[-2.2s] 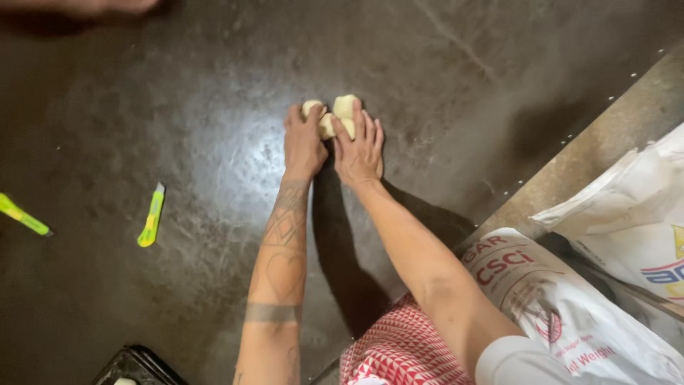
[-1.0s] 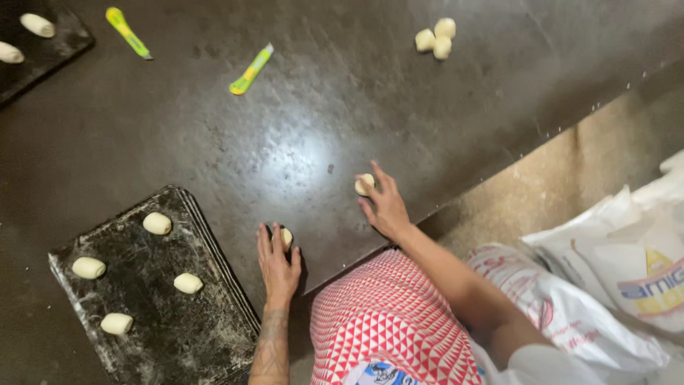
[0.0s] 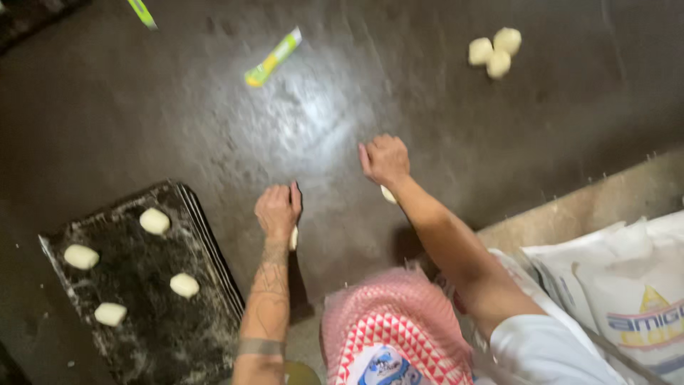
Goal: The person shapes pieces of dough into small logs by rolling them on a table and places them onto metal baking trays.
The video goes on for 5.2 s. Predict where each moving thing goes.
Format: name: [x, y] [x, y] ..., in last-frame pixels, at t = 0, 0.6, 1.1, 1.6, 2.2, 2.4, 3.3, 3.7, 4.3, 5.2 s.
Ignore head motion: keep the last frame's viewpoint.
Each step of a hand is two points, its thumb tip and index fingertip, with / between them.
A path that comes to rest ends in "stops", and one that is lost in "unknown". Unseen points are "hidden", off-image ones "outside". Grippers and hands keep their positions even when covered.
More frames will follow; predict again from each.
dough piece: [291, 237] [292, 240] [293, 242] [294, 244] hidden hidden [278, 271] [259, 229] [272, 254] [277, 247]
dough piece: [389, 194] hidden hidden [402, 201] [417, 198] [416, 198] [399, 212] [402, 161] [405, 208] [401, 196]
left hand: [297, 192]/[291, 209] [290, 194]/[285, 207] [299, 215]/[292, 227] [283, 210]/[284, 217] [301, 231]/[294, 241] [299, 233]/[289, 231] [313, 265]/[285, 243] [250, 195]/[220, 176] [286, 264]/[270, 256] [287, 225]/[257, 210]
right hand: [363, 157]/[373, 163] [363, 172]/[377, 179] [378, 185]/[386, 189] [325, 264]/[319, 232] [372, 189]/[375, 175] [368, 185]/[371, 156] [378, 243]/[378, 210] [391, 134]/[398, 98] [403, 221]/[409, 203] [386, 177]/[397, 151]

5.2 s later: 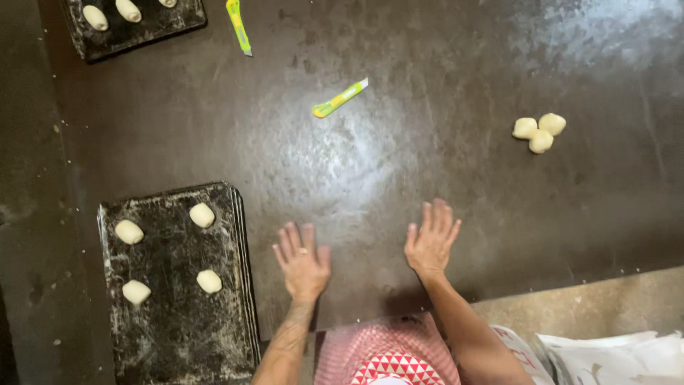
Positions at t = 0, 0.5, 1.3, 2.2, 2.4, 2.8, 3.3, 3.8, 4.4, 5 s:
dough piece: [303, 259] [305, 258] [304, 267] [300, 274] [303, 270] [300, 291] [298, 279] [300, 285] [301, 293] hidden
dough piece: [424, 239] [423, 234] [423, 244] [421, 247] [419, 247] [429, 272] [427, 267] [428, 269] hidden hidden
left hand: [317, 241]/[295, 222] [329, 249]/[305, 226] [326, 270]/[308, 245] [321, 259]/[303, 237] [325, 271]/[306, 247] [315, 246]/[307, 241] [311, 227]/[302, 236] [318, 238]/[303, 244] [320, 255]/[305, 262] [316, 250]/[304, 255]
right hand: [413, 219]/[428, 198] [411, 229]/[430, 206] [410, 254]/[425, 226] [415, 244]/[430, 219] [411, 253]/[427, 226] [412, 231]/[417, 220] [403, 220]/[412, 223] [408, 227]/[416, 231] [411, 242]/[419, 246] [410, 238]/[419, 240]

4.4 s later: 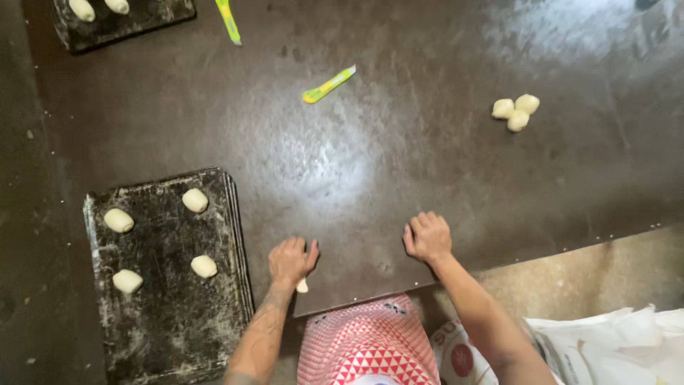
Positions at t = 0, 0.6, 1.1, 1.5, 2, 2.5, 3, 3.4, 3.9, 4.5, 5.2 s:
dough piece: [301, 283] hidden hidden hidden [275, 316] [119, 351] [157, 348] stops
dough piece: hidden hidden hidden hidden [416, 268] [173, 341] [230, 332] stops
dough piece: [502, 108] [502, 108] [502, 108] [502, 108] [502, 108] [502, 108] [502, 108] [502, 108] [534, 106] [328, 245] [321, 256]
dough piece: [517, 121] [517, 121] [517, 121] [517, 121] [517, 121] [517, 121] [517, 121] [517, 121] hidden hidden [427, 230]
dough piece: [527, 104] [527, 104] [527, 104] [527, 104] hidden hidden hidden hidden [546, 102] outside [584, 124]
left hand: [318, 247]/[304, 255] [314, 242]/[303, 248] [319, 256]/[310, 261] [322, 257]/[310, 260] [306, 291]/[290, 273] [173, 310]/[156, 309] [213, 317]/[212, 307] [353, 263]/[347, 239] [423, 232]/[405, 206] [319, 239]/[313, 233] [330, 245]/[318, 231]
right hand: [408, 230]/[415, 233] [406, 226]/[415, 227] [409, 238]/[418, 237] [411, 239]/[419, 239] [426, 252]/[433, 232] [214, 313]/[213, 296] [400, 281]/[409, 266] [476, 248]/[495, 230] [513, 120]/[525, 101] [673, 148]/[683, 126] [426, 232]/[427, 208]

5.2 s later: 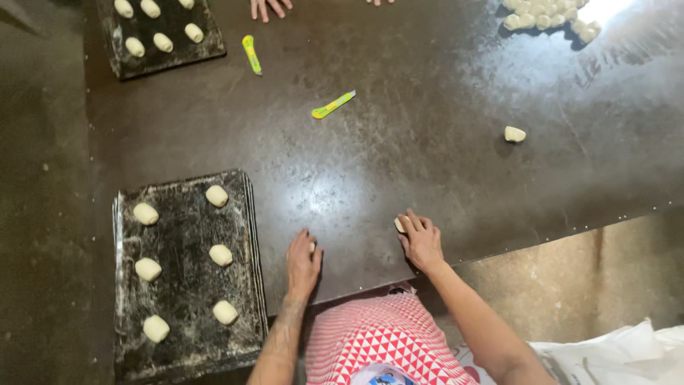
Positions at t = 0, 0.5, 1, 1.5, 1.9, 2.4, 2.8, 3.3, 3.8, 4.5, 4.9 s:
dough piece: [311, 247] [308, 236] [323, 255] [322, 254] [323, 259] [332, 244] [330, 245] [325, 253] [320, 261] [324, 260] [313, 229]
dough piece: [402, 225] [414, 210] [413, 232] [410, 235] [413, 230] [416, 223] [418, 217] [418, 217] [422, 236] [422, 242] [423, 201]
left hand: [320, 246]/[310, 233] [310, 237]/[302, 230] [329, 222]/[324, 229] [328, 231]/[320, 243] [323, 233]/[318, 246] [336, 218]/[330, 227] [334, 214]/[328, 224] [338, 232]/[327, 245] [345, 285]/[333, 258] [350, 271]/[330, 245] [315, 221]/[297, 200]
right hand: [403, 232]/[402, 209] [417, 217]/[417, 206] [390, 201]/[399, 206] [393, 213]/[402, 220] [395, 207]/[405, 217] [398, 211]/[406, 217] [354, 256]/[361, 253] [380, 218]/[383, 215] [406, 266]/[403, 238] [403, 265]/[407, 235] [409, 194]/[416, 170]

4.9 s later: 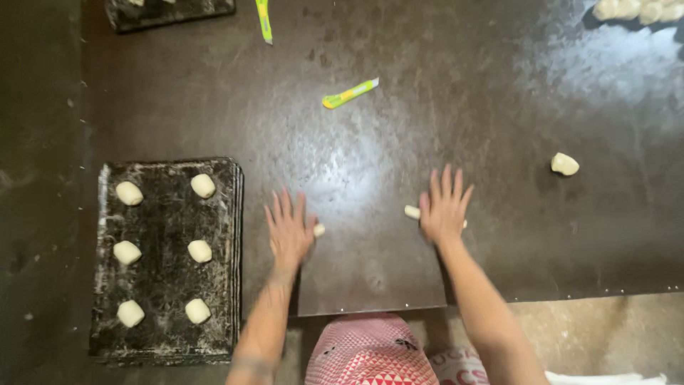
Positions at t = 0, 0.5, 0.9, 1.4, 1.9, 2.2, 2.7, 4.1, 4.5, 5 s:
dough piece: [305, 232] [286, 265] [286, 268] [286, 272] [297, 244] [295, 249] [293, 250] [294, 273] [294, 276] hidden
dough piece: [435, 217] [415, 252] [416, 264] [417, 252] [417, 242] [418, 236] [416, 239] [426, 271] [420, 274] hidden
left hand: [311, 218]/[294, 192] [298, 270]/[287, 258] [295, 212]/[282, 197] [325, 241]/[311, 215] [324, 247]/[304, 220] [320, 250]/[299, 226] [315, 259]/[297, 234] [314, 227]/[301, 234] [317, 234]/[301, 238] [319, 240]/[302, 242]
right hand: [422, 202]/[436, 176] [411, 259]/[419, 242] [417, 206]/[429, 187] [411, 221]/[430, 202] [405, 230]/[426, 209] [410, 239]/[432, 220] [411, 243]/[430, 222] [404, 221]/[412, 224] [407, 227]/[413, 229] [406, 226]/[415, 235]

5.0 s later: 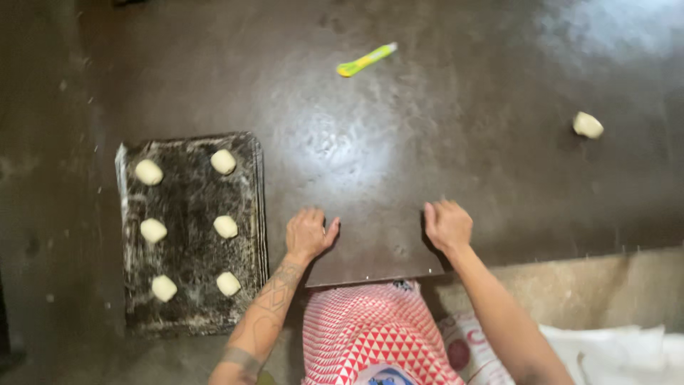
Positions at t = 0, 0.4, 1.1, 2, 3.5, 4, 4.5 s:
dough piece: hidden hidden hidden [187, 226] [204, 208] hidden hidden
dough piece: hidden hidden hidden [333, 258] [202, 155] hidden hidden
left hand: [337, 222]/[320, 224] [335, 221]/[321, 222] [337, 224]/[326, 220] [219, 214]/[200, 210] [320, 204]/[309, 190] [484, 122]/[485, 98] [478, 114]/[476, 91]
right hand: [423, 207]/[431, 216] [423, 215]/[431, 218] [432, 222]/[441, 223] [344, 257]/[353, 236] [538, 182]/[585, 172] [645, 71]/[673, 64] unknown

